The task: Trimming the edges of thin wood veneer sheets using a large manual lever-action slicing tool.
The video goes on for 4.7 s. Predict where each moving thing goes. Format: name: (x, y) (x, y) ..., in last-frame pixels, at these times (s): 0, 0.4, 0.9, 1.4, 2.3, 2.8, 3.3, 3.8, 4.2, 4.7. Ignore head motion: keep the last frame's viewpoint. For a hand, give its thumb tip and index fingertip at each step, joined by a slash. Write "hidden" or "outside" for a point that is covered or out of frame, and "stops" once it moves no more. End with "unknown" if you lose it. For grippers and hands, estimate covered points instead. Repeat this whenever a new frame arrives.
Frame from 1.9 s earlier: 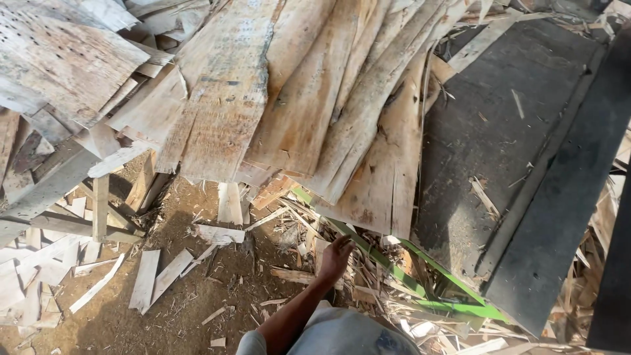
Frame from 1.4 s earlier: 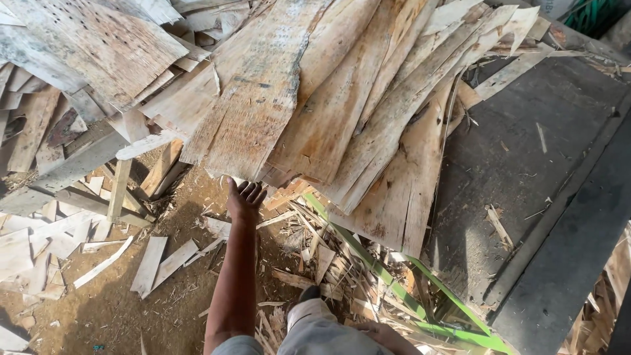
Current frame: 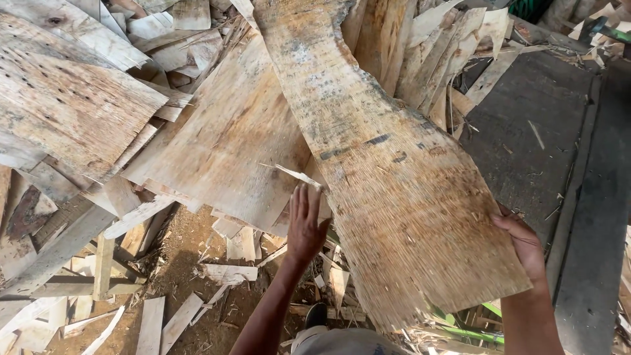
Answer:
long mottled veneer sheet: (350, 128) (341, 136) (331, 97) (351, 104) (354, 102) (368, 32) (336, 134) (355, 148) (336, 153) (335, 174)
left hand: (330, 218)/(318, 185) (309, 188)/(312, 178) (327, 141)/(324, 127) (346, 107)/(346, 104) (371, 53)/(363, 60) outside (329, 191)/(311, 179) (382, 241)/(381, 247) (369, 251)/(366, 252) (360, 293)/(352, 283)
right hand: (491, 214)/(474, 196) (447, 244)/(456, 229) (397, 210)/(394, 200) (383, 232)/(387, 219) (408, 198)/(421, 185) (500, 260)/(493, 254) (490, 299)/(477, 295) (469, 294)/(460, 281) (457, 293)/(458, 298) (458, 265)/(471, 246)

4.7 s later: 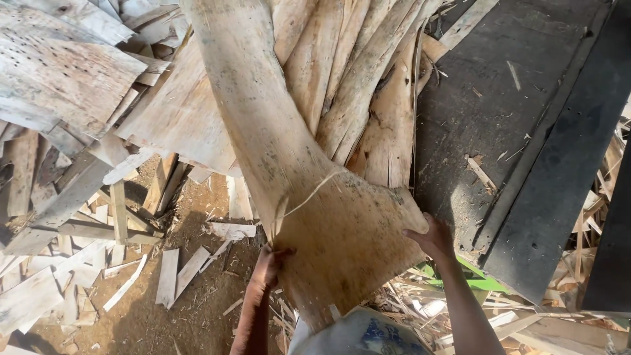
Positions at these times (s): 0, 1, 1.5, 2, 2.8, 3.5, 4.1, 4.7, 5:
long mottled veneer sheet: (276, 138) (417, 158) (470, 210) (501, 225) (508, 221) (505, 213) (511, 192) (515, 204) (518, 201)
green lever blade with black handle: (613, 247) (613, 247) (613, 247) (613, 247) (618, 238) (610, 229) (595, 217) (603, 236) (630, 240)
left hand: (294, 250)/(290, 242) (336, 224)/(339, 215) (373, 276)/(372, 266) (410, 292)/(408, 286) (424, 288)/(423, 280) (418, 278)/(417, 268) (426, 260)/(426, 249) (443, 254)/(442, 250) (448, 244)/(446, 240)
right hand: (403, 230)/(424, 212) outside/(476, 342) outside outside outside outside (509, 348)/(529, 344) outside/(536, 354) outside

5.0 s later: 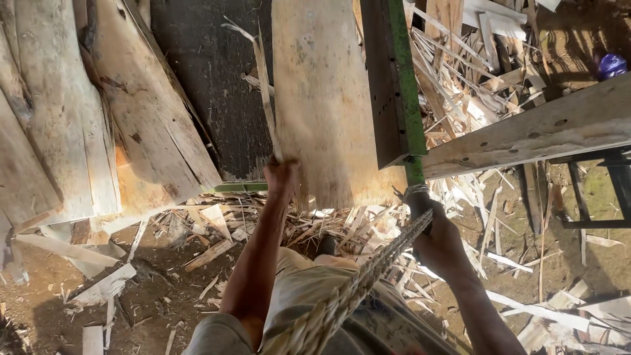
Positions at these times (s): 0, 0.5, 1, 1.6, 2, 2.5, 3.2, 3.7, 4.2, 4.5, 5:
long mottled veneer sheet: (321, 79) (331, 68) (329, 65) (325, 66) (326, 80) (330, 66) (326, 42) (318, 39) (326, 38) (327, 40) (313, 72)
green lever blade with black handle: (396, 79) (399, 83) (396, 77) (411, 38) stops
pointed triangular veneer piece: hidden hidden hidden (385, 153) (374, 172) (371, 205) (533, 87) (165, 94) stops
left hand: (296, 161)/(291, 160) (302, 135)/(301, 129) (304, 138)/(303, 133) (301, 128)/(275, 103) (371, 125)/(349, 99) (373, 122)/(350, 95) (329, 187)/(320, 168) (333, 189)/(326, 165) (314, 174)/(311, 156) (298, 167)/(288, 149) (273, 214)/(265, 189)
right hand: (409, 222)/(416, 202) (398, 224)/(415, 202) (396, 216)/(407, 202) (440, 215)/(430, 198) (365, 209)/(380, 196) (394, 257)/(394, 261) (539, 149)/(542, 153) (362, 123)/(347, 96) (399, 190)/(391, 180) (367, 182)/(371, 174) (361, 222)/(357, 210)

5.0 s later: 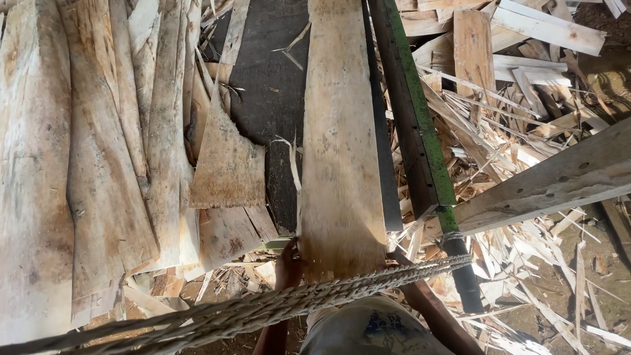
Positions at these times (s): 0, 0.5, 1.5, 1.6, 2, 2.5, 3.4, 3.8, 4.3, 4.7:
long mottled veneer sheet: (340, 133) (354, 135) (347, 132) (348, 128) (362, 150) (365, 147) (362, 142) (368, 127) (362, 130) (351, 121)
green lever blade with black handle: (414, 113) (414, 113) (414, 113) (416, 125) (413, 119) (417, 120) (411, 123) (425, 122) (422, 126) (397, 120)
left hand: (306, 259)/(298, 235) (349, 242)/(343, 229) (336, 249)/(328, 224) (338, 249)/(329, 225) (343, 267)/(333, 241) (353, 268)/(338, 240) (352, 238)/(334, 212) (356, 203)/(337, 181) (350, 200)/(331, 179) (343, 204)/(326, 180)
right hand: (390, 266)/(386, 256) (387, 254)/(389, 239) (436, 276)/(430, 266) (469, 263)/(449, 255) (445, 268)/(444, 242) (452, 275)/(452, 248) (433, 264)/(439, 239) (452, 268)/(454, 240) (442, 270)/(451, 247) (421, 272)/(427, 256)

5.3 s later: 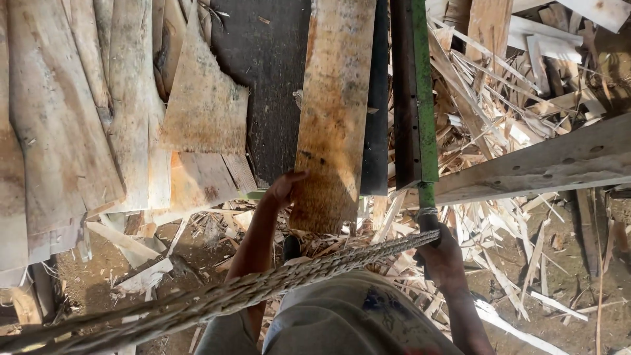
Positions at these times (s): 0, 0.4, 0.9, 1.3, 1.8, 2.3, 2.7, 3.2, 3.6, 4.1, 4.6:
long mottled veneer sheet: (335, 99) (335, 94) (266, 93) (115, 142) outside outside outside outside hidden hidden hidden
green lever blade with black handle: (416, 94) (395, 102) (395, 102) (395, 102) (395, 102) (395, 102) (395, 102) (395, 102) (412, 121) (425, 120) (438, 114)
pointed triangular veneer piece: (204, 106) (204, 106) (204, 106) (204, 106) (204, 106) (204, 106) (204, 106) (217, 118) (295, 137) (364, 121) (370, 114)
left hand: (310, 175)/(313, 173) (313, 177)/(316, 175) (285, 222)/(284, 211) (175, 282)/(177, 267) outside (182, 256)/(176, 242) (202, 159)/(164, 151) (203, 154)/(196, 142) (270, 187)/(266, 179) (344, 165)/(340, 154) (347, 151)/(339, 136)
right hand: (417, 241)/(423, 227) (413, 253)/(407, 244) (338, 245)/(331, 229) (268, 247)/(258, 226) outside (215, 265)/(216, 254) (289, 247)/(292, 240) (343, 260)/(341, 246) (438, 250)/(417, 231) (416, 246)/(425, 223) (435, 233)/(442, 209)

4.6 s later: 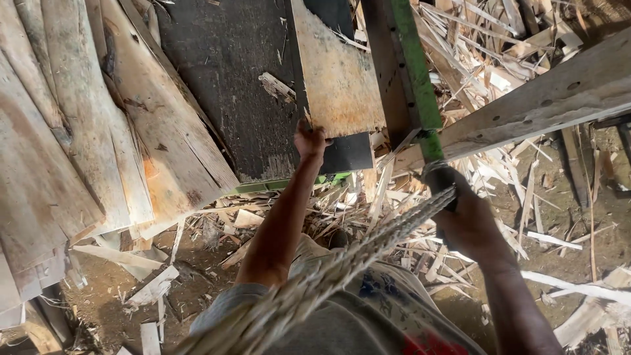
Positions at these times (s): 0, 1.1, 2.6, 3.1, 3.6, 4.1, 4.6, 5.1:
green lever blade with black handle: (404, 64) (387, 55) (439, 75) (439, 75) (439, 75) (439, 75) (434, 65) (423, 56)
pointed triangular veneer piece: (337, 84) (325, 91) (338, 118) (333, 117) (313, 94) (328, 112) (311, 103) (316, 88)
left hand: (321, 129)/(308, 115) (316, 152)/(314, 151) (326, 155)/(325, 154) (314, 157)/(311, 171) (294, 142)/(289, 137) (307, 170)/(308, 171) (299, 151)/(289, 154) (260, 105)/(264, 101)
right hand: (426, 203)/(429, 174) (409, 197)/(413, 186) (361, 187)/(363, 166) (362, 239)/(363, 236) (410, 207)/(414, 201) (488, 187)/(450, 180) (445, 202)/(443, 172) (437, 206)/(438, 170)

